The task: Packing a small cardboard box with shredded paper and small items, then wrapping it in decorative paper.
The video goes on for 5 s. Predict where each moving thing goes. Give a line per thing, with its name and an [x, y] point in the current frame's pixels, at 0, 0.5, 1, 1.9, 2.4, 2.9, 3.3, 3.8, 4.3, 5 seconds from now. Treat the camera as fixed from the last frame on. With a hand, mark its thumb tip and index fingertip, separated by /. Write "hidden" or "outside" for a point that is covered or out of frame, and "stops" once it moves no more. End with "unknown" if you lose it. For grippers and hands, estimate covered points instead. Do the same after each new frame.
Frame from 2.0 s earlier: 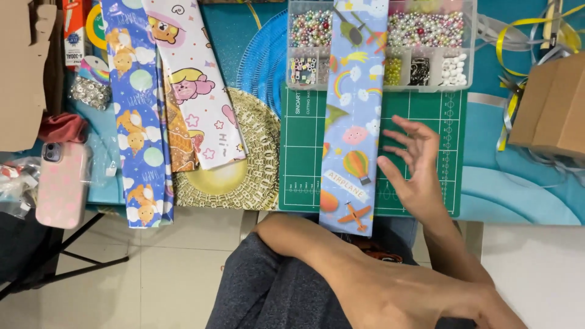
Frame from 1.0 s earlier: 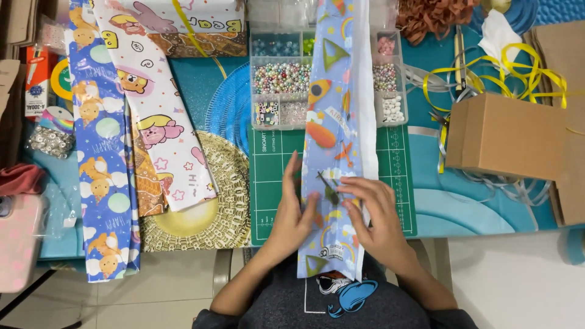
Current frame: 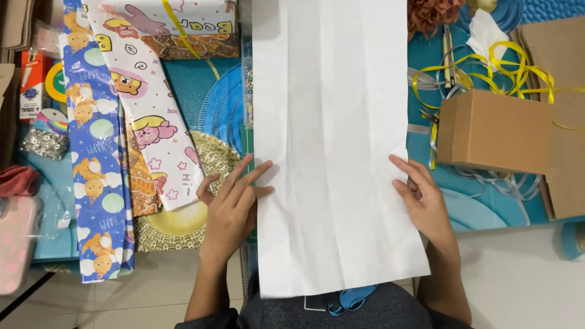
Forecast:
light blue airplane-print wrapping paper: [331, 137] [326, 132] [325, 142] [325, 141] [327, 163] [316, 134] [319, 139] [321, 138] [326, 140] [323, 153]
small brown cardboard box: [495, 132] [495, 132] [495, 132] [504, 134] [445, 154] [337, 186] [332, 155] stops
left hand: [267, 188]/[269, 194] [262, 199]/[266, 198] [276, 211]/[278, 179] [266, 226]/[308, 215] [295, 245]/[314, 235] [285, 246]/[294, 237] [266, 204]/[264, 207] [261, 198]/[253, 200] [346, 231]/[350, 196] [348, 250]/[344, 199]
right hand: [399, 181]/[396, 157] [387, 184]/[384, 164] [393, 179]/[397, 164] [543, 136]/[537, 128] [499, 156]/[476, 134] [374, 186]/[373, 157] [438, 205]/[408, 170] [397, 172]/[403, 179] [391, 157]/[399, 134] [333, 178]/[329, 165]

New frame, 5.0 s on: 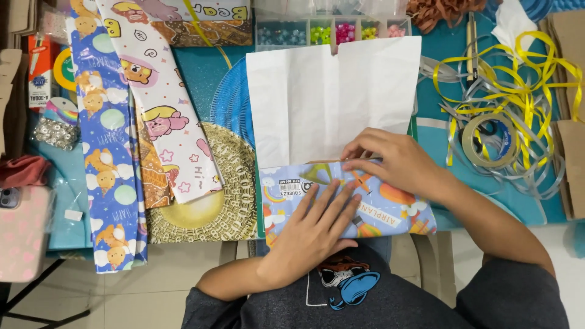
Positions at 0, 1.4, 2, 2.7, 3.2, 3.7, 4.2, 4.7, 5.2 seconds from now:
light blue airplane-print wrapping paper: [336, 144] [342, 146] [338, 149] [341, 155] [336, 153] [336, 155] [340, 151] [342, 155] [352, 173]
small brown cardboard box: [322, 162] hidden hidden [331, 176] [330, 164] [370, 165] [370, 165] [351, 207] [363, 234]
left hand: [361, 244]/[359, 193] [288, 164]/[278, 163] [359, 254]/[354, 192] [301, 228]/[308, 157] [291, 213]/[302, 161] [296, 177]/[282, 145] [306, 285]/[328, 222] [325, 253]/[326, 173] [276, 187]/[222, 144]
right hand: [348, 171]/[343, 157] [358, 167]/[370, 162] [354, 170]/[366, 163] [357, 185]/[366, 182] [362, 170]/[368, 168] [342, 99]/[349, 49] [414, 127]/[407, 82] [396, 133]/[395, 119] [398, 188]/[394, 173]

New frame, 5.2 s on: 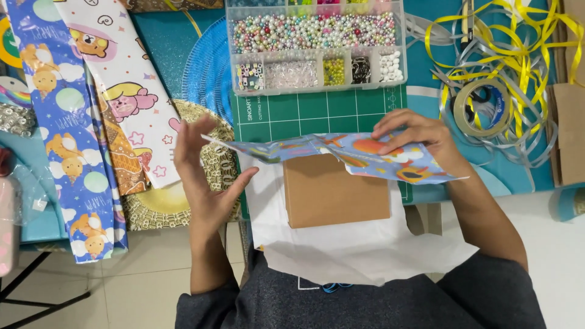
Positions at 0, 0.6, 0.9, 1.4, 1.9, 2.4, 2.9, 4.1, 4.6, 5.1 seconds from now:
light blue airplane-print wrapping paper: [338, 151] [324, 179] [324, 178] [323, 177] [321, 181] [334, 166] [337, 164] [341, 152] stops
left hand: [257, 170]/[191, 126] [238, 177]/[250, 185] [245, 178]/[253, 181] [260, 207]/[264, 197] [294, 237]/[281, 218] [314, 193]/[330, 153] [338, 185]/[336, 148] [339, 178]/[340, 172] [340, 188]/[341, 180] [333, 185]/[340, 176]
right hand: [386, 165]/[382, 150] [393, 142]/[388, 148] [398, 135]/[388, 146] [406, 180]/[384, 162] [398, 196]/[379, 182] [411, 186]/[384, 178] [351, 192]/[354, 159] [358, 187]/[347, 189] [356, 195]/[348, 190] [379, 276]/[359, 246]

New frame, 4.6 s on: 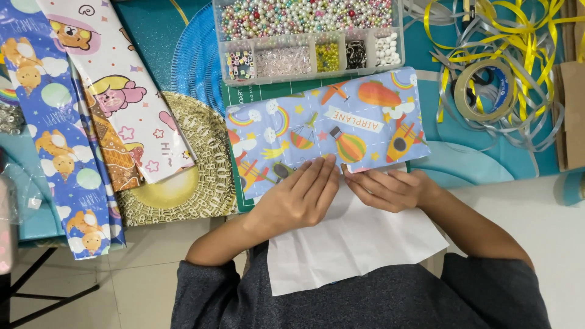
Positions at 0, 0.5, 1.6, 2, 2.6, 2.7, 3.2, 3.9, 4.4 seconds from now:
light blue airplane-print wrapping paper: [329, 144] [333, 143] [326, 142] [321, 148] [324, 140] [323, 138] [319, 131] [320, 131] [317, 136]
left hand: [336, 176]/[337, 168] [329, 174]/[336, 164] [308, 174]/[318, 167] [303, 181]/[310, 173] [261, 173]/[284, 128] [287, 175]/[276, 137] [263, 154]/[253, 166] [238, 143]/[239, 154] [233, 147]/[236, 167]
right hand: [353, 183]/[346, 179] [377, 265]/[356, 235] [355, 232]/[331, 228] [374, 186]/[369, 183] [325, 103]/[339, 89] [320, 101]/[337, 85] [321, 92]/[337, 84] [324, 94]/[340, 88] [320, 102]/[336, 95]

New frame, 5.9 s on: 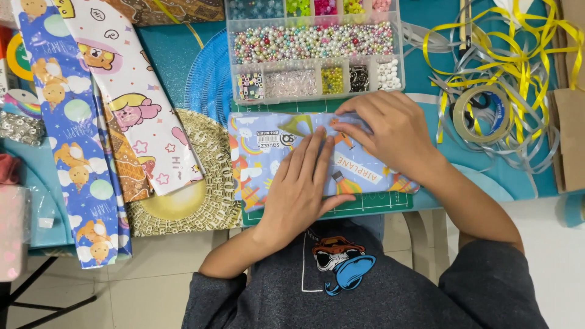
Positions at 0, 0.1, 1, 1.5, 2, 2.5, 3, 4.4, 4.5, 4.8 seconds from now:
light blue airplane-print wrapping paper: [327, 160] [327, 160] [326, 168] [326, 173] [326, 173] [326, 169] [323, 173] [323, 153] stops
left hand: [358, 198]/[332, 137] [358, 204]/[332, 141] [328, 188]/[325, 156] [317, 187]/[323, 170] [321, 192]/[324, 176] [304, 188]/[324, 175] [307, 193]/[314, 186] [284, 187]/[284, 173] [277, 181]/[270, 164] [257, 172]/[256, 183]
right hand: [334, 122]/[341, 114] [339, 124]/[346, 115] [336, 189]/[334, 157] [351, 182]/[339, 174] [348, 190]/[343, 180] [373, 302]/[350, 275] [371, 262]/[358, 248] [322, 113]/[334, 114] stops

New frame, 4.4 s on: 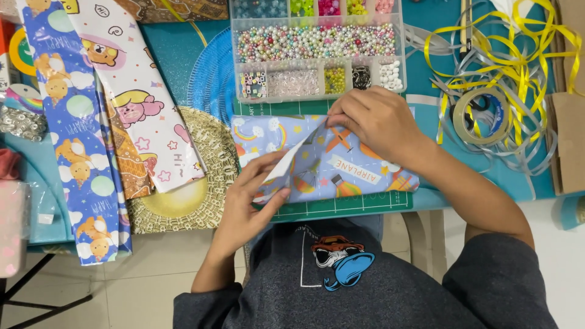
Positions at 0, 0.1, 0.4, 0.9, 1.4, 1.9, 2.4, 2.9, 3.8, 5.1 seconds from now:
light blue airplane-print wrapping paper: [327, 157] [327, 157] [326, 158] [325, 157] [326, 154] [327, 159] [328, 170] [336, 162] [335, 165] [325, 157]
roll of tape: [481, 116] [481, 116] [481, 116] [481, 116] [481, 116] [481, 116] [481, 116] [481, 116] [501, 115] [372, 174]
left hand: [289, 190]/[288, 176] [281, 184]/[275, 167] [261, 174]/[259, 185] [251, 175]/[251, 185] [334, 203]/[318, 164] [366, 204]/[333, 134] [374, 205]/[339, 131] [371, 198]/[341, 131] [362, 175]/[340, 140] [376, 213]/[366, 141]
right hand: [327, 117]/[338, 118] [327, 116]/[338, 118] [328, 117]/[341, 118] [329, 117]/[345, 117] [326, 116]/[345, 117] [357, 120]/[362, 112] [361, 118]/[364, 119] [357, 180]/[363, 129] [490, 118]/[506, 107] [372, 192]/[364, 165]

